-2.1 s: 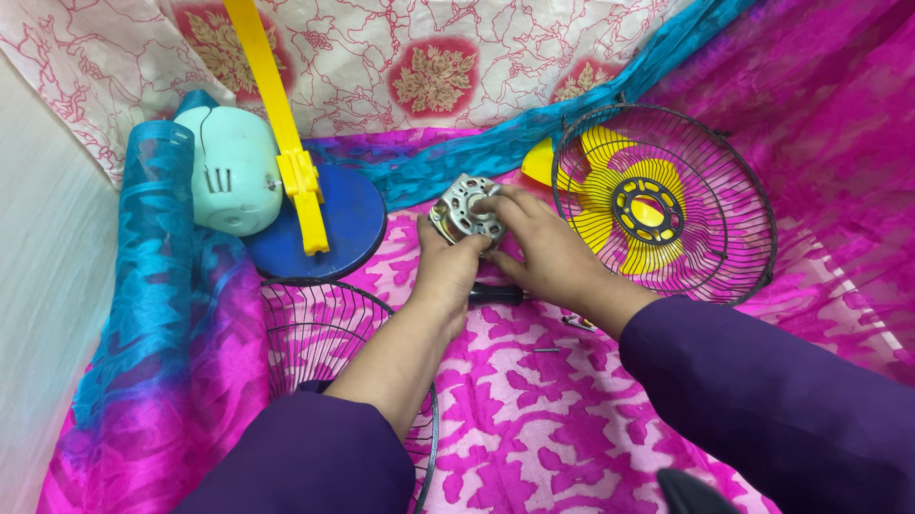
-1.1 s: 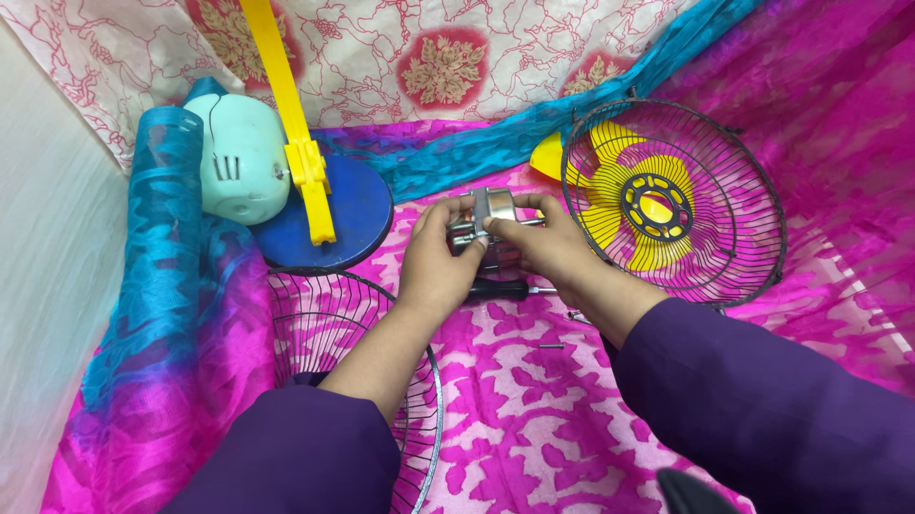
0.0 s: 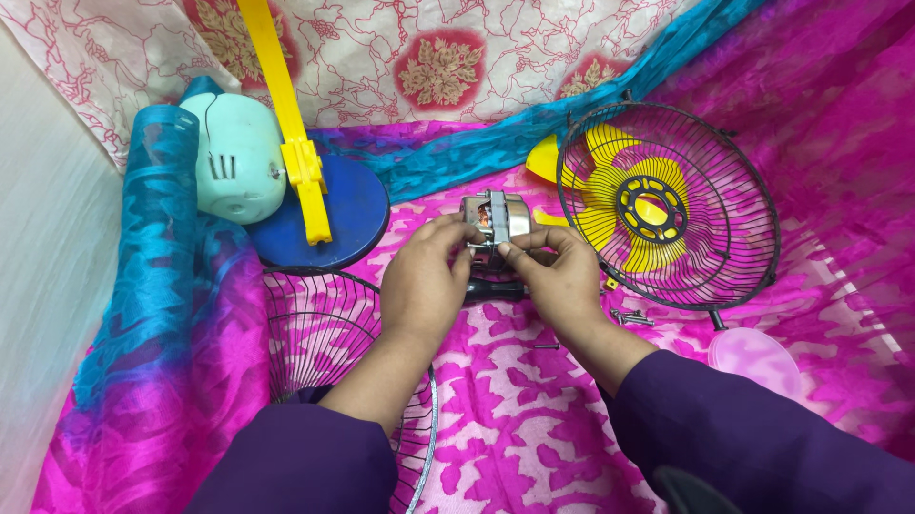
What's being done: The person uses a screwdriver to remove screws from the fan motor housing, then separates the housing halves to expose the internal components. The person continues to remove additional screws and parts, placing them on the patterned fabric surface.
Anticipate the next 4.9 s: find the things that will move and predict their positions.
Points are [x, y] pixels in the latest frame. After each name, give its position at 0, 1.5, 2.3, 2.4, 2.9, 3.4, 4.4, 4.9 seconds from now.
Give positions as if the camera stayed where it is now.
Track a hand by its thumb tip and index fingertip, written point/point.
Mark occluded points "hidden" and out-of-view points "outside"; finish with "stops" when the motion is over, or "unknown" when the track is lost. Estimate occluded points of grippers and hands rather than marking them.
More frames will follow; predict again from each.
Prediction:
black-handled screwdriver: [510, 291] [510, 291] [510, 291] [492, 292] [474, 314] [559, 234] [568, 285] [581, 285]
left hand: [470, 251]/[476, 232] [501, 279]/[479, 215] [488, 255]/[454, 240] [488, 255]/[454, 239] [486, 254]/[453, 238] [483, 254]/[452, 238] [486, 252]/[452, 242] [478, 237]/[452, 241]
right hand: [504, 247]/[512, 248] [505, 250]/[510, 240] [511, 313]/[493, 269] [503, 315]/[488, 273] [488, 319]/[464, 286] [537, 254]/[529, 193] [616, 279]/[588, 279] [610, 301]/[579, 267]

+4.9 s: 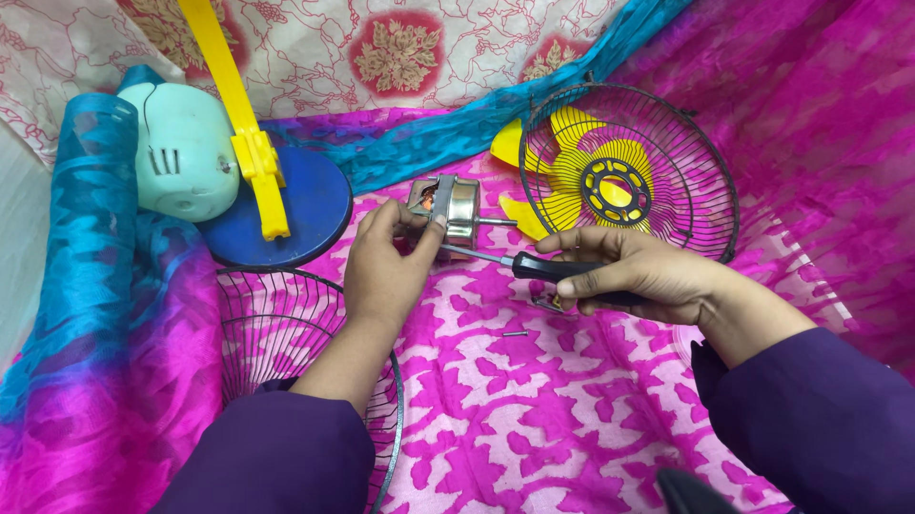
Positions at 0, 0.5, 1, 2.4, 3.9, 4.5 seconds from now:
black-handled screwdriver: [532, 267] [557, 253] [573, 246] [562, 252] stops
right hand: [571, 286]/[542, 254] [604, 251]/[581, 246] [624, 241]/[596, 240] [601, 285]/[585, 248] stops

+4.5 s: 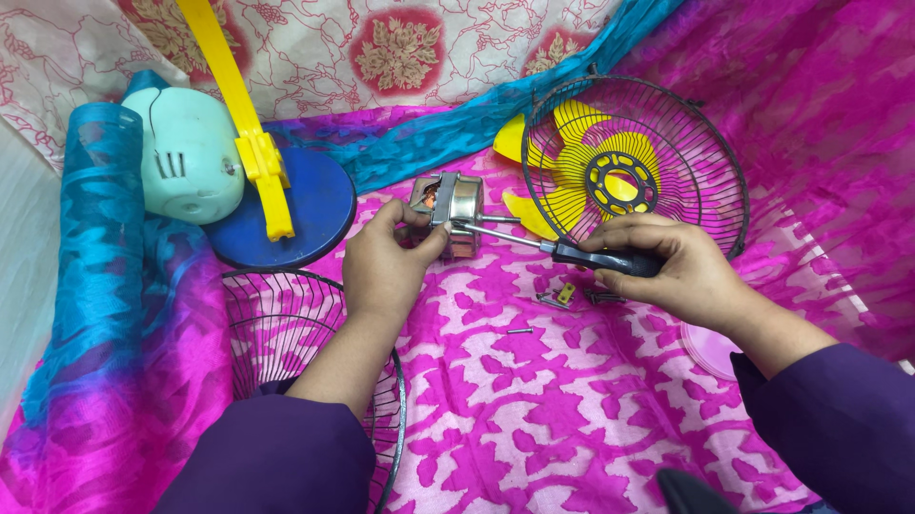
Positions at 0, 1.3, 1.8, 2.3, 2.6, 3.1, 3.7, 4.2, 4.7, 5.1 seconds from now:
black-handled screwdriver: [562, 251] [560, 246] [561, 242] [559, 244] [556, 240] [553, 233] stops
right hand: [603, 281]/[589, 247] [593, 271]/[592, 236] [591, 266]/[589, 231] [592, 259]/[583, 242] [586, 266]/[585, 228] [573, 257]/[572, 207] [565, 263]/[570, 222] [562, 269]/[565, 217] [559, 244]/[584, 228] [557, 261]/[576, 221]

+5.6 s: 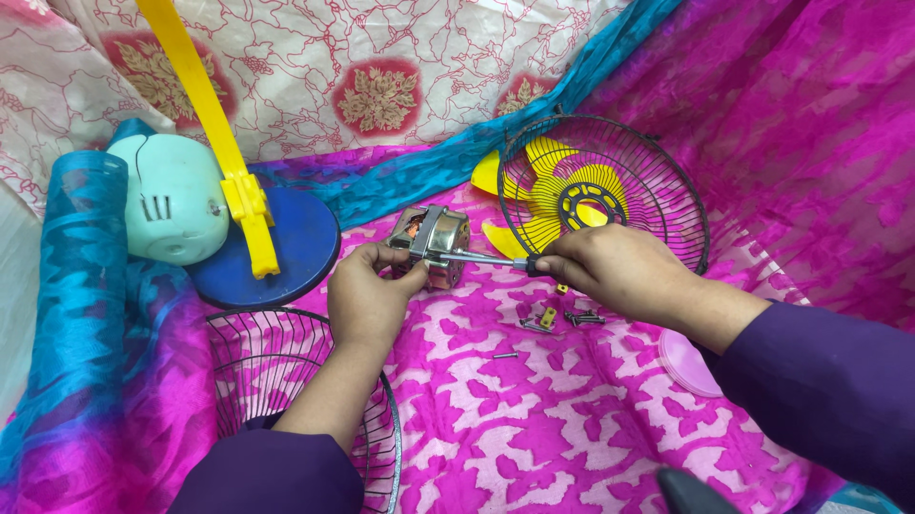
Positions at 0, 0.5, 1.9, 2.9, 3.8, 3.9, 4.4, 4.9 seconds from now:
right hand: [543, 275]/[551, 268] [543, 279]/[560, 255] [539, 280]/[555, 266] [543, 297]/[551, 252] [546, 288]/[549, 259] [544, 280]/[554, 266] [547, 287]/[558, 258] [534, 302]/[544, 252]

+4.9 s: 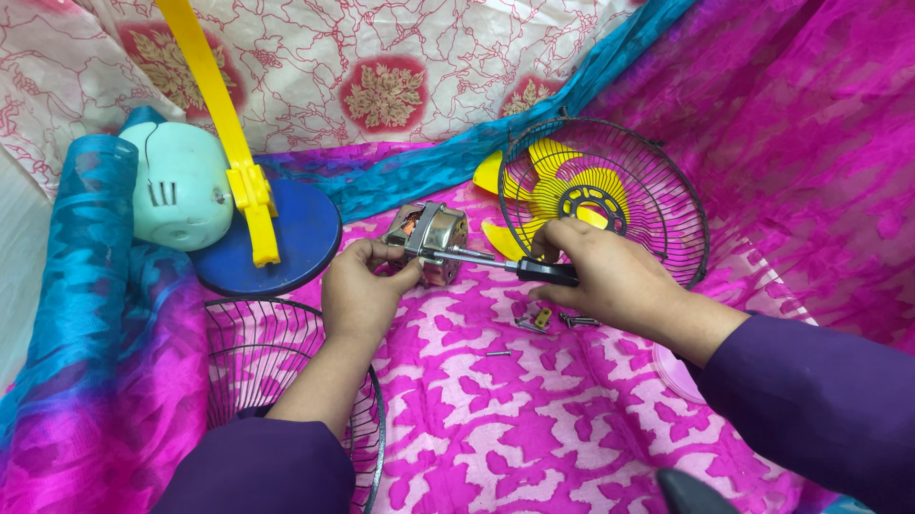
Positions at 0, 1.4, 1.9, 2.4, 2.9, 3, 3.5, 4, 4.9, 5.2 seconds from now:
black-handled screwdriver: [523, 268] [525, 264] [525, 263] [526, 264] [526, 262] [525, 263] [524, 271] [524, 265] [522, 289] [506, 320]
right hand: [530, 299]/[541, 251] [532, 282]/[541, 259] [534, 277]/[548, 264] [542, 288]/[551, 252] [535, 290]/[540, 250] [536, 286]/[545, 246] [530, 288]/[540, 267] [530, 281]/[546, 268] [527, 294]/[534, 306] [519, 354]/[509, 289]

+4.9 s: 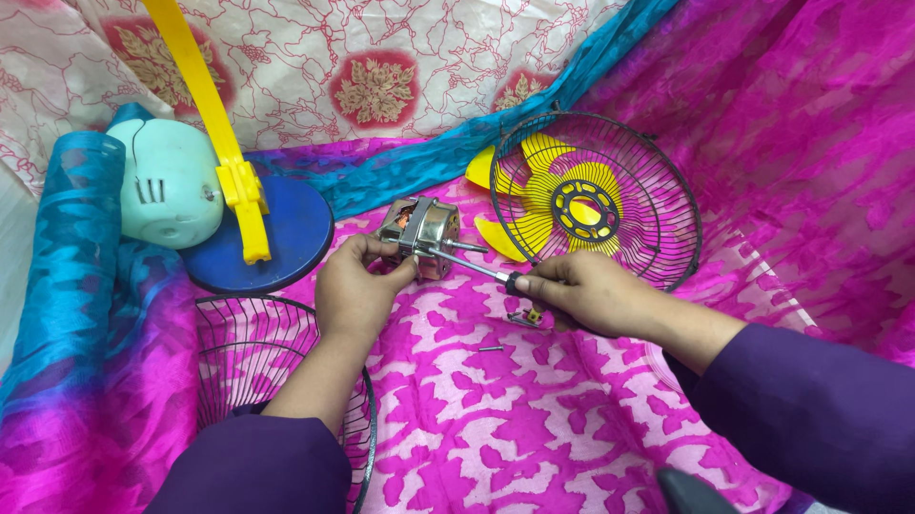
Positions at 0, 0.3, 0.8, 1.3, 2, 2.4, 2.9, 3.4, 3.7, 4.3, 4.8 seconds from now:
black-handled screwdriver: [515, 283] [498, 314] [496, 334] [504, 332] [504, 332] [504, 332] [504, 332] [504, 332] [504, 332] [529, 347] [521, 346]
black wire fan guard with slotted hub: [592, 208] [592, 208] [592, 208] [592, 208] [592, 208] [592, 208] [592, 208] [602, 186] stops
left hand: [416, 264]/[391, 256] [415, 266]/[386, 252] [438, 273]/[376, 223] [446, 266]/[394, 233] [397, 214]/[424, 242] [488, 299]/[444, 272] [504, 335]/[499, 290] [513, 350]/[509, 304] [506, 344]/[506, 305] [504, 356]/[522, 331] [498, 359]/[515, 324]
right hand: [520, 288]/[527, 300] [512, 348]/[502, 283] [517, 368]/[505, 325] [520, 381]/[509, 323] [517, 383]/[508, 327] [520, 376]/[513, 321] [521, 374]/[521, 325] [604, 300]/[597, 270] [621, 303]/[611, 284] [561, 324]/[562, 295] [590, 298]/[578, 283]

